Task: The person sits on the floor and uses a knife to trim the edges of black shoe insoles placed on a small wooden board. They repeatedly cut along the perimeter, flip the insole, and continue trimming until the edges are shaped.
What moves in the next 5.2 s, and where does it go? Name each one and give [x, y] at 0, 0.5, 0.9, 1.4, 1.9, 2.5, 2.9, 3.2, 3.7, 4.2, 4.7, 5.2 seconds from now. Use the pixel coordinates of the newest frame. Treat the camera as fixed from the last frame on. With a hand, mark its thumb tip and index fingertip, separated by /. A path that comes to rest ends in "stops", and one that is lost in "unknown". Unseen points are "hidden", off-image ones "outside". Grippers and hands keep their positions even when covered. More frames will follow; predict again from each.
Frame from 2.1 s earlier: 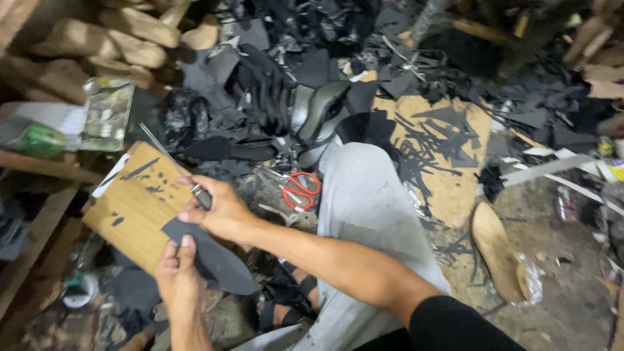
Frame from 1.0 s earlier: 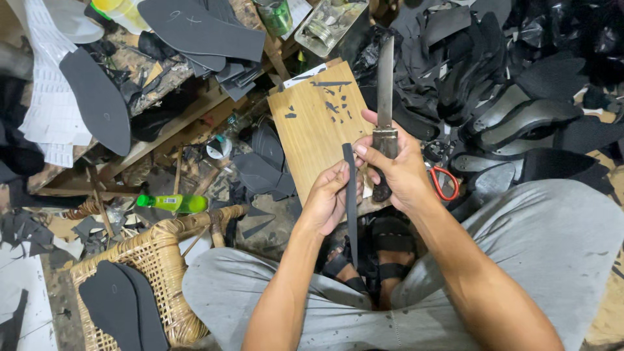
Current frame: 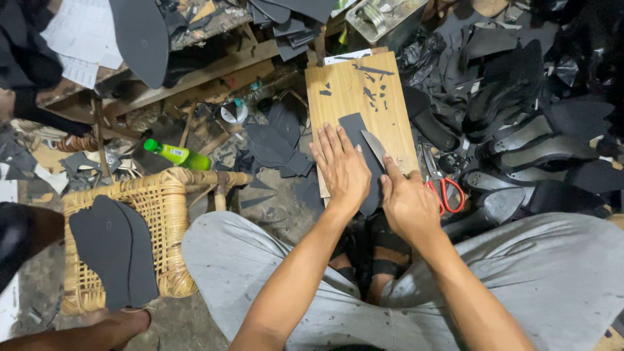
knife with steel blade and dark handle: [384, 161] [435, 161] [398, 176] [482, 190] outside outside outside outside outside outside outside outside
black shoe insole: [364, 164] [414, 165] [386, 182] [455, 189] [592, 201] [592, 187] [594, 175] outside outside outside outside outside
left hand: [355, 151]/[332, 130] [413, 164]/[388, 140] [388, 182]/[366, 162] [453, 191]/[428, 165] [588, 204]/[556, 168] [591, 192]/[559, 158] [597, 183]/[564, 147] outside/[597, 148] outside outside outside outside
right hand: [380, 180]/[384, 159] [434, 183]/[440, 160] [396, 192]/[401, 173] [478, 211]/[482, 183] outside outside outside outside outside outside outside outside

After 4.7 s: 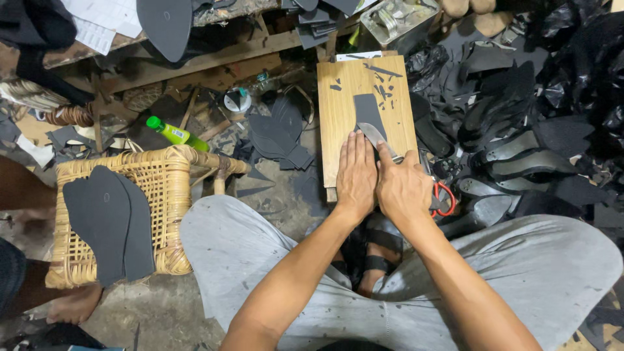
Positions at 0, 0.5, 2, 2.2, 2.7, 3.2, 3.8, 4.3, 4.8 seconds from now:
knife with steel blade and dark handle: [383, 147] [382, 135] [394, 102] [393, 100] [393, 93] [392, 89] [389, 84] [388, 85] [388, 75]
black shoe insole: [371, 138] [370, 129] [380, 108] [380, 106] [379, 102] [378, 100] [376, 97] [377, 99] [374, 111]
left hand: [377, 164]/[365, 139] [370, 160]/[366, 130] [393, 146]/[379, 113] [392, 146]/[378, 112] [393, 143]/[380, 109] [393, 140]/[381, 106] [394, 137]/[379, 103] [402, 143]/[383, 106] [394, 165]/[378, 129]
right hand: [380, 166]/[381, 144] [382, 155]/[380, 131] [393, 120]/[392, 98] [392, 118]/[391, 96] [391, 114]/[391, 90] [389, 108]/[389, 85] [383, 103]/[385, 79] [384, 104]/[384, 79] [378, 91]/[380, 68]

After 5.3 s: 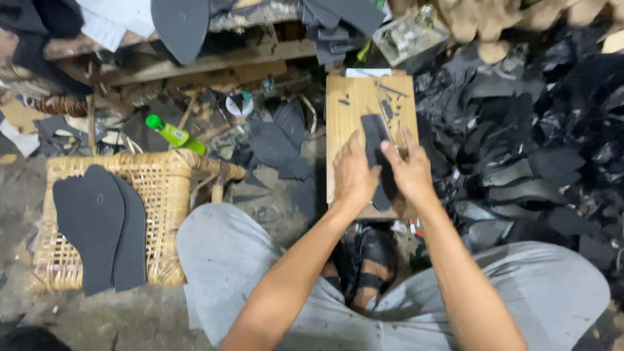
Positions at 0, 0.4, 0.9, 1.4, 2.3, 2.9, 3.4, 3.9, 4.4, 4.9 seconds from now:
knife with steel blade and dark handle: [392, 141] [421, 201] [402, 252] [410, 275] [381, 240] [373, 212] [367, 217] [360, 226] [364, 227] [369, 221]
black shoe insole: [378, 161] [403, 232] [392, 279] [379, 287] [370, 232] [365, 209] [359, 214] [352, 225] [354, 228] [359, 221]
left hand: [378, 170]/[357, 135] [412, 227]/[406, 200] [406, 303]/[392, 265] [372, 265]/[371, 255] [377, 257]/[367, 230] [367, 234]/[363, 208] [362, 243]/[358, 216] [354, 259]/[352, 230] [360, 263]/[357, 233] [364, 255]/[359, 225]
right hand: [387, 148]/[406, 132] [416, 205]/[412, 216] [402, 259]/[392, 263] [387, 285]/[390, 275] [380, 256]/[383, 237] [370, 226]/[373, 208] [363, 229]/[367, 212] [356, 237]/[359, 219] [360, 241]/[365, 222] [366, 235]/[370, 216]

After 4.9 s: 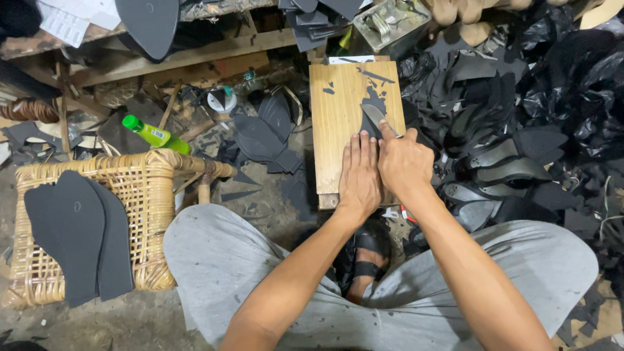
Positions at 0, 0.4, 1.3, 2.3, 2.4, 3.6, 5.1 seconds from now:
knife with steel blade and dark handle: [384, 128] [384, 124] [396, 113] [405, 123] [426, 144] [414, 124] [400, 91]
black shoe insole: [371, 134] [371, 136] [381, 121] [385, 143] [378, 160] [390, 139] [374, 101]
left hand: [379, 173]/[372, 138] [385, 175]/[373, 138] [392, 163]/[382, 127] [395, 181]/[379, 144] [389, 189]/[372, 164] [411, 149]/[386, 120] [394, 110]/[382, 86]
right hand: [382, 143]/[385, 122] [380, 135]/[382, 115] [395, 129]/[398, 107] [403, 124]/[396, 114] [426, 134]/[418, 123] [418, 136]/[417, 119] [398, 103]/[397, 88]

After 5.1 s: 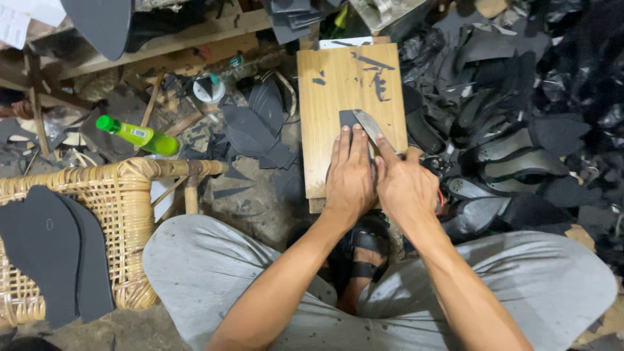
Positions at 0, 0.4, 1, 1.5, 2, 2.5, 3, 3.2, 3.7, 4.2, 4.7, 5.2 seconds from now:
knife with steel blade and dark handle: [382, 142] [386, 160] [371, 154] [368, 127] [359, 179] [356, 159] [357, 141] [356, 168] [355, 166] [354, 146] [348, 187] [349, 155]
black shoe insole: [353, 151] [348, 177] [343, 163] [347, 175] [333, 184] [334, 168] [335, 173] [331, 177] [334, 175] [336, 191] [332, 191] [335, 196]
left hand: [377, 163]/[362, 133] [371, 197]/[356, 158] [366, 179]/[351, 145] [370, 199]/[355, 158] [353, 202]/[340, 167] [357, 187]/[343, 157] [356, 198]/[342, 158] [351, 200]/[337, 162] [356, 191]/[342, 161] [359, 216]/[343, 173] [353, 205]/[340, 177] [355, 220]/[343, 180]
right hand: [379, 159]/[380, 137] [389, 178]/[388, 157] [373, 174]/[373, 151] [366, 140]/[368, 119] [363, 197]/[362, 176] [361, 184]/[361, 162] [361, 158]/[362, 137] [361, 189]/[362, 167] [358, 188]/[357, 165] [354, 159]/[355, 138] [350, 206]/[349, 182] [346, 172]/[349, 149]

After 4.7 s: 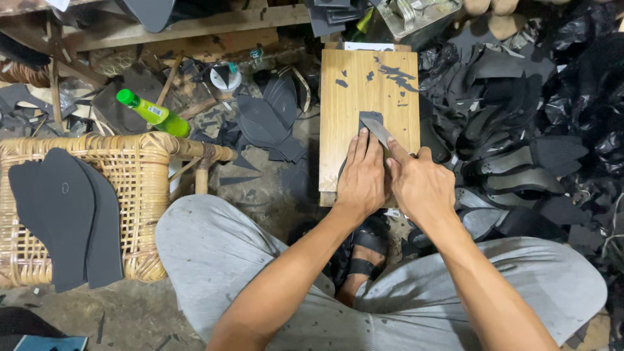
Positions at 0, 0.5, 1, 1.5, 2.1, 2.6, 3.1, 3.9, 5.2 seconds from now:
knife with steel blade and dark handle: [389, 143] [391, 115] [398, 158] [397, 150] [404, 160] [421, 167] [425, 172] [410, 153] [407, 149]
black shoe insole: [368, 152] [370, 157] [367, 163] [371, 159] [368, 189] [343, 199] [350, 181] [349, 171] [351, 173]
left hand: [388, 167]/[376, 139] [388, 183]/[380, 142] [388, 184]/[378, 147] [392, 168]/[381, 143] [386, 209]/[377, 168] [376, 214]/[374, 176] [388, 189]/[382, 155] [388, 182]/[382, 145] [392, 182]/[384, 147]
right hand: [390, 162]/[390, 140] [387, 131]/[391, 109] [398, 175]/[398, 154] [396, 167]/[399, 146] [408, 173]/[409, 153] [424, 184]/[424, 161] [429, 191]/[425, 168] [414, 170]/[409, 150] [408, 165]/[403, 146]

